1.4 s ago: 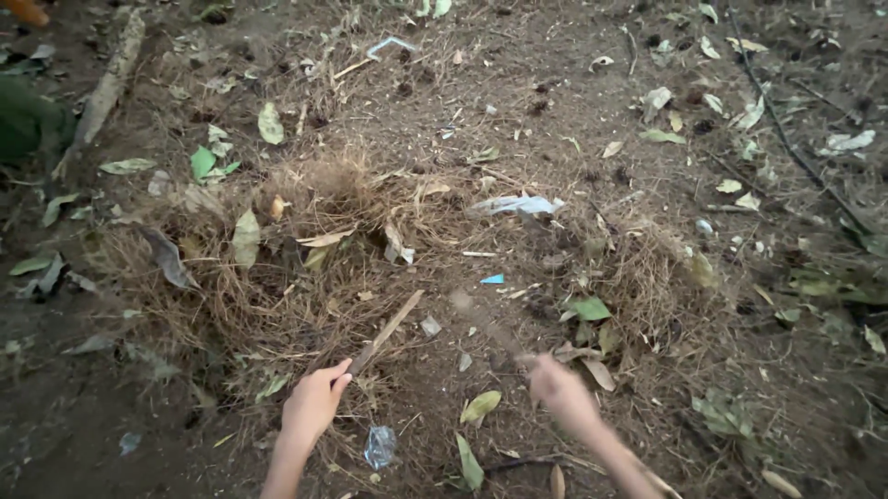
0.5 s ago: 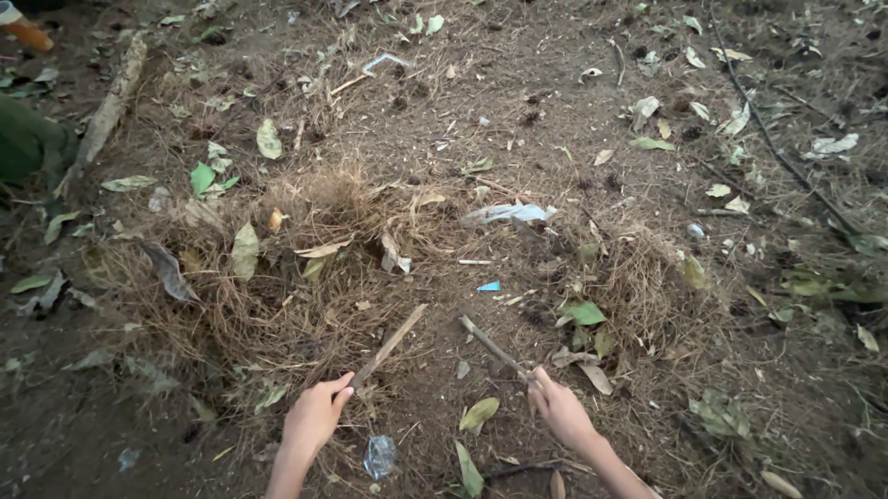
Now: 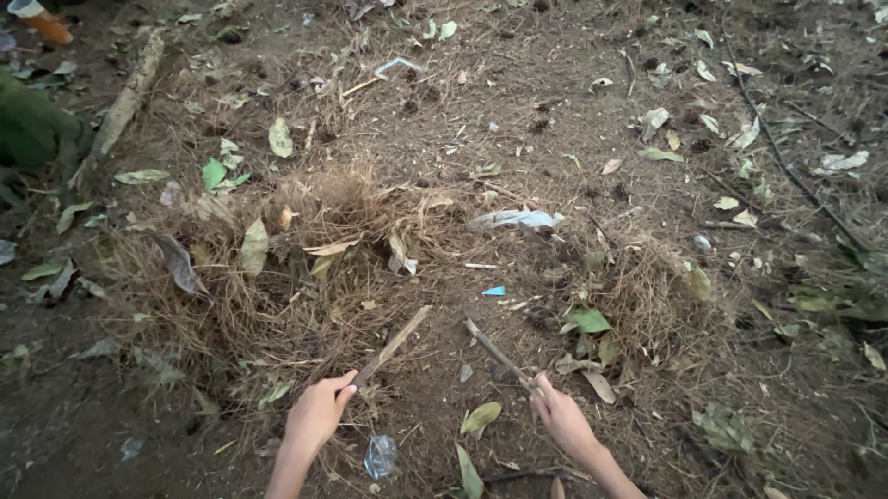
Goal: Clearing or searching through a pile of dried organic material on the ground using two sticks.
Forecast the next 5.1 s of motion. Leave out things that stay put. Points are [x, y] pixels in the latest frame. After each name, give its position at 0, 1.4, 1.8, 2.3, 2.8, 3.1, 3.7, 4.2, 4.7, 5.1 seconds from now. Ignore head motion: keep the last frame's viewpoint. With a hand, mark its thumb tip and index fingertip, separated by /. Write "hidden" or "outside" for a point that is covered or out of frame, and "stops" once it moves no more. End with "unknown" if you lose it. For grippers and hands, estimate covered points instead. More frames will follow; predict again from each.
short flat wooden stick: [390, 348] [391, 348] [392, 348] [393, 349] [391, 350] [392, 349] [372, 329] [368, 337] [392, 247] [333, 257]
long thin stick: [558, 412] [558, 414] [558, 414] [558, 414] [556, 416] [556, 417] [549, 399] [543, 368] [591, 287] [528, 247]
pile of dried pine needles: [289, 274] [289, 274] [289, 274] [289, 274] [289, 274] [289, 274] [289, 274] [286, 279] [280, 262] [284, 257]
left hand: [353, 387]/[353, 372] [354, 388]/[355, 373] [353, 389]/[354, 374] [354, 389]/[356, 375] [351, 390]/[353, 374] [352, 390]/[354, 375] [338, 377]/[338, 360] [332, 384]/[331, 368] [355, 299]/[353, 281] [317, 280]/[316, 292]
right hand: [533, 399]/[532, 381] [527, 400]/[530, 383] [527, 401]/[531, 377] [527, 401]/[529, 381] [526, 403]/[529, 382] [526, 404]/[529, 385] [517, 380]/[516, 371] [513, 333]/[513, 337] [545, 250]/[553, 244] [480, 214]/[479, 208]

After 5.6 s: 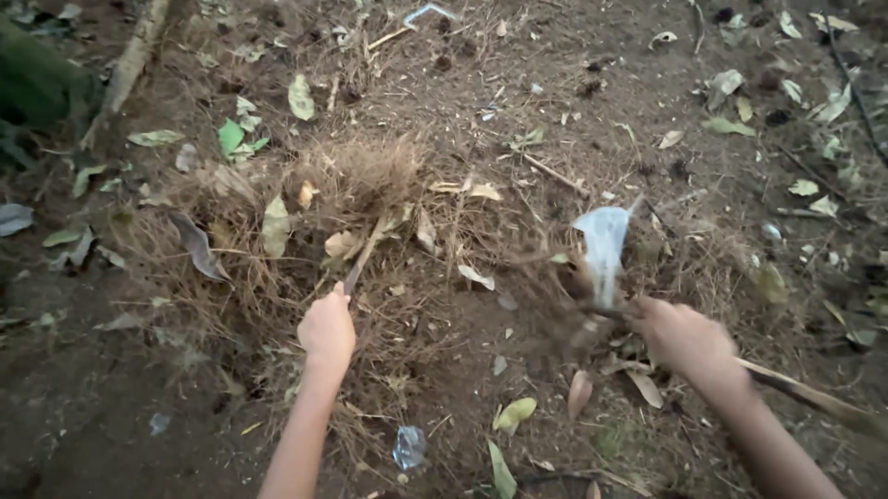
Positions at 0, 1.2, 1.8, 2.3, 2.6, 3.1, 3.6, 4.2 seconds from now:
short flat wooden stick: [364, 256] [402, 314] [382, 318] [383, 310] [377, 315] [352, 331] [376, 294] [326, 288]
long thin stick: [721, 360] [747, 428] [536, 354] [727, 397] [605, 309] [535, 276] [600, 353] [524, 241]
pale blue-white plastic bag: [604, 247] [632, 288] [642, 297] stops
broad green leaf: hidden [554, 331] [542, 346] stops
tan dried leaf: [341, 245] [370, 301] stops
left hand: [346, 293]/[339, 306] [363, 367]/[363, 349] [345, 371]/[344, 350] [344, 372]/[344, 351] [342, 371]/[341, 352] [315, 389]/[315, 369] [335, 358]/[334, 336] [289, 358]/[286, 336]
right hand: [640, 321]/[641, 308] [664, 384]/[668, 368] [495, 323]/[478, 299] [637, 338]/[635, 327] [540, 261]/[543, 250] [471, 241]/[467, 235] [496, 322]/[492, 317] [477, 200]/[477, 195]

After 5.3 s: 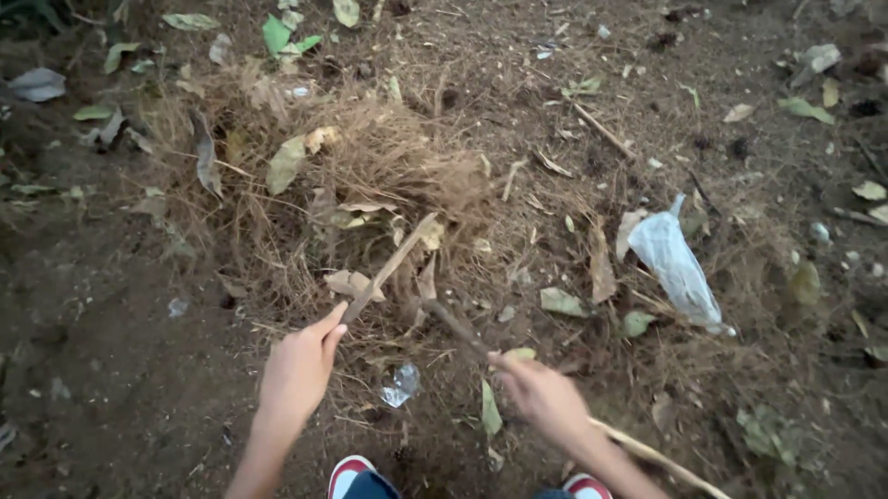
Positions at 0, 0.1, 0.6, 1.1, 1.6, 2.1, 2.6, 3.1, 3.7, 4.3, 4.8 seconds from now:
short flat wooden stick: [386, 272] [393, 271] [395, 271] [400, 274] [405, 278] [409, 259] [401, 254] [399, 256] [390, 249] [384, 260] [392, 262]
long thin stick: [569, 405] [562, 396] [659, 396] [585, 392] [716, 393] [549, 398] [668, 384] [569, 380] [518, 397] [634, 346] [676, 359]
pale blue-white plastic bag: [674, 266] [674, 266] [674, 266] [674, 266] [745, 288] [743, 318] stops
pile of dried pine needles: [322, 187] [318, 184] [321, 195] [318, 196] [321, 198] [321, 198] [321, 198] [324, 202] [317, 205] [326, 207] [326, 207]
tan dried leaf: [352, 284] [352, 284] [352, 284] [352, 284] [352, 284] [352, 284] [352, 284] [399, 278] [381, 293] hidden hidden
left hand: [341, 323]/[342, 301] [352, 318]/[353, 300] [357, 315]/[355, 303] [364, 319]/[361, 310] [365, 321]/[364, 307] [361, 310]/[362, 287] [351, 310]/[351, 287] [351, 312]/[351, 290] [349, 309]/[346, 287] [346, 316]/[344, 295] [350, 319]/[349, 298]
right hand: [509, 372]/[498, 354] [497, 366]/[489, 347] [608, 338]/[606, 325] [537, 343]/[532, 329] [687, 325]/[695, 311] [502, 360]/[496, 344] [643, 333]/[643, 321] [534, 333]/[526, 322] [469, 369]/[465, 351] [619, 311]/[614, 295] [648, 305]/[647, 297]

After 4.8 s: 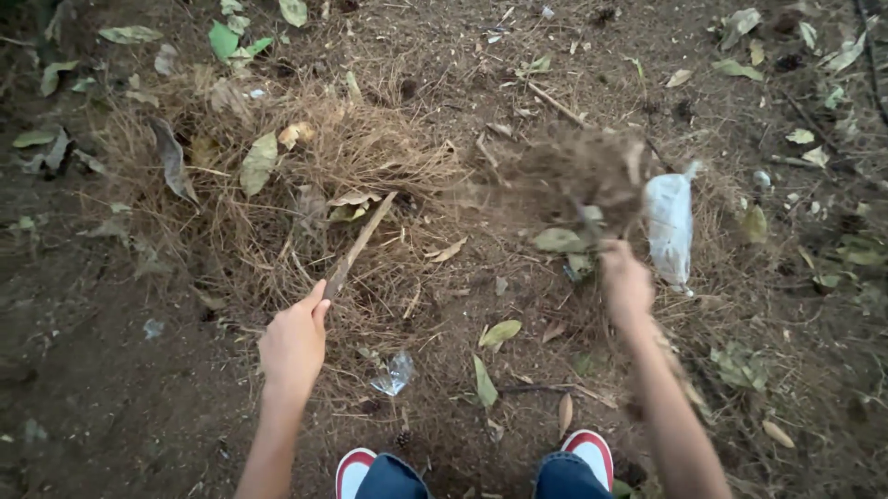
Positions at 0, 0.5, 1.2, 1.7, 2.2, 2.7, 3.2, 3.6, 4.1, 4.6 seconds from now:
short flat wooden stick: [361, 244] [365, 243] [364, 243] [378, 244] [377, 246] [382, 245] [386, 246] [389, 246] [392, 252] [380, 235]
long thin stick: [635, 302] [539, 274] [687, 292] [575, 287] [530, 391] [657, 342] [609, 438] [714, 351] [687, 433] [680, 347]
small bright blue scrap: [569, 272] [569, 272] [569, 272] [569, 272] [569, 272] [564, 272] [554, 274] [558, 267] [563, 257] [569, 246]
pointed pale green leaf: [484, 383] [484, 383] [484, 383] [484, 383] [484, 383] [484, 383] [494, 380] [513, 360] hidden hidden
left hand: [327, 303]/[323, 284] [329, 304]/[327, 285] [328, 302]/[326, 282] [338, 304]/[337, 283] [337, 303]/[335, 282] [340, 304]/[339, 283] [344, 302]/[344, 283] [347, 302]/[346, 282] [351, 304]/[350, 285] [339, 296]/[337, 276]
right hand: [605, 257]/[605, 251] [518, 231]/[509, 217] [671, 256]/[676, 245] [562, 249]/[560, 244] [501, 376]/[491, 361] [636, 316]/[637, 307] [569, 420]/[546, 400] [697, 338]/[688, 332] [650, 402]/[626, 379] [660, 316]/[660, 304]

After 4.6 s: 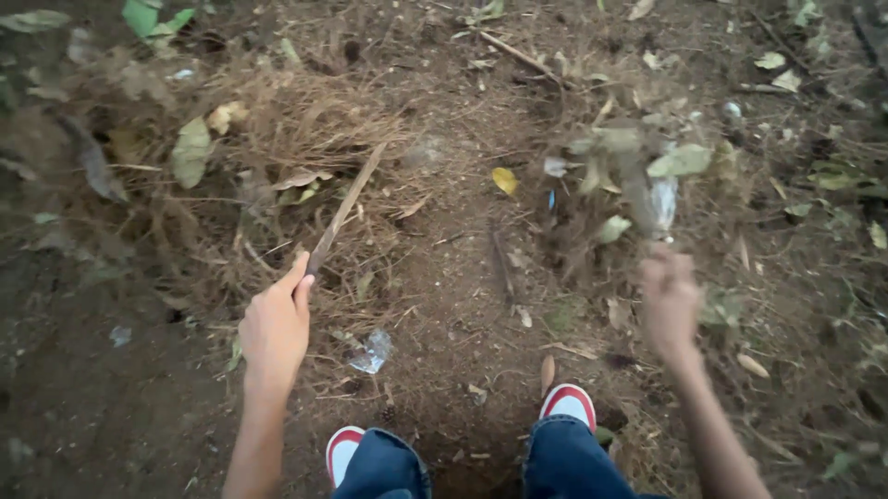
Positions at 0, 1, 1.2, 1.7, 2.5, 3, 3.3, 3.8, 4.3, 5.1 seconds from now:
short flat wooden stick: [346, 208] [314, 241] [313, 243] [317, 248] [319, 240] [324, 243] [322, 243] [333, 240] [331, 242] [327, 245]
long thin stick: [669, 294] [527, 324] [473, 318] [602, 282] [598, 280] [509, 332] [481, 339] [618, 278] [519, 322] [494, 359]
pale pinkish dried leaf: [300, 179] [320, 182] stops
left hand: [309, 277]/[305, 256] [285, 301]/[278, 285] [286, 301]/[279, 285] [289, 304]/[283, 288] [292, 303]/[286, 286] [298, 297]/[292, 284] stops
right hand: [648, 264]/[647, 252] [475, 293]/[463, 284] [428, 309]/[415, 300] [569, 253]/[570, 244] [567, 261]/[570, 251] [462, 324]/[449, 303] [432, 323]/[425, 321] [589, 251]/[595, 244] [476, 293]/[477, 292] [431, 341]/[433, 341]

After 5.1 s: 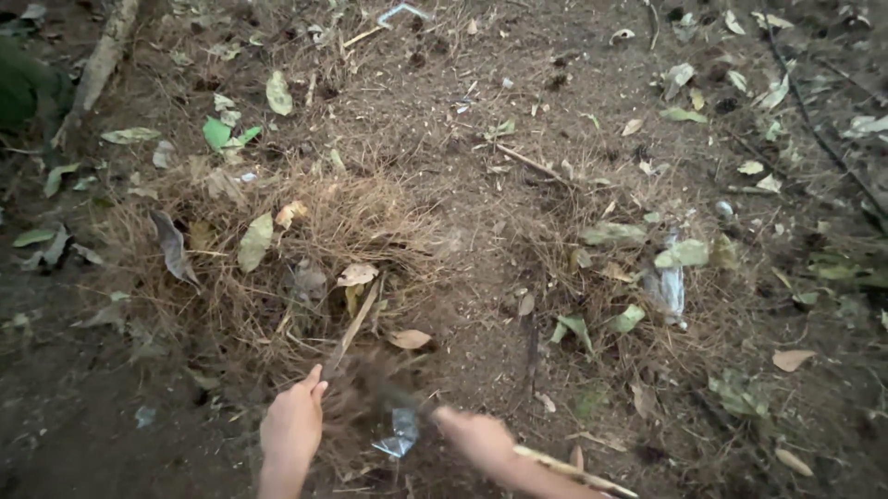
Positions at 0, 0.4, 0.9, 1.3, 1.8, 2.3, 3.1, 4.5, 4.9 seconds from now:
short flat wooden stick: [351, 331] [351, 329] [348, 332] [345, 334] [346, 331] [353, 328] [355, 341] [331, 335] [328, 327]
long thin stick: [511, 446] [634, 381] [497, 408] [618, 347] [533, 459] [668, 366] [670, 378] [523, 359] [618, 328]
crumpled clear plastic wrapper: [398, 432] [405, 419] [405, 419] [405, 419] [407, 416] [443, 379] [520, 324] [529, 323] [529, 323]
pale pinkish dried leaf: [357, 274] [357, 274] [357, 274] [357, 274] [357, 274] [357, 274] [357, 274] [375, 262] [390, 276]
left hand: [323, 383]/[318, 367] [322, 384]/[317, 370] [320, 384]/[315, 370] [317, 386]/[312, 372] [323, 380]/[317, 370] [328, 378]/[324, 366] [336, 378]/[331, 365] [311, 381]/[294, 357] [304, 383]/[285, 362]
right hand: [447, 427]/[448, 427] [602, 353]/[606, 344] [449, 395]/[446, 391] [602, 322]/[603, 315] [480, 425]/[486, 447] [644, 338]/[647, 334] [638, 346]/[644, 337] [479, 329]/[476, 325] [591, 300]/[597, 290]

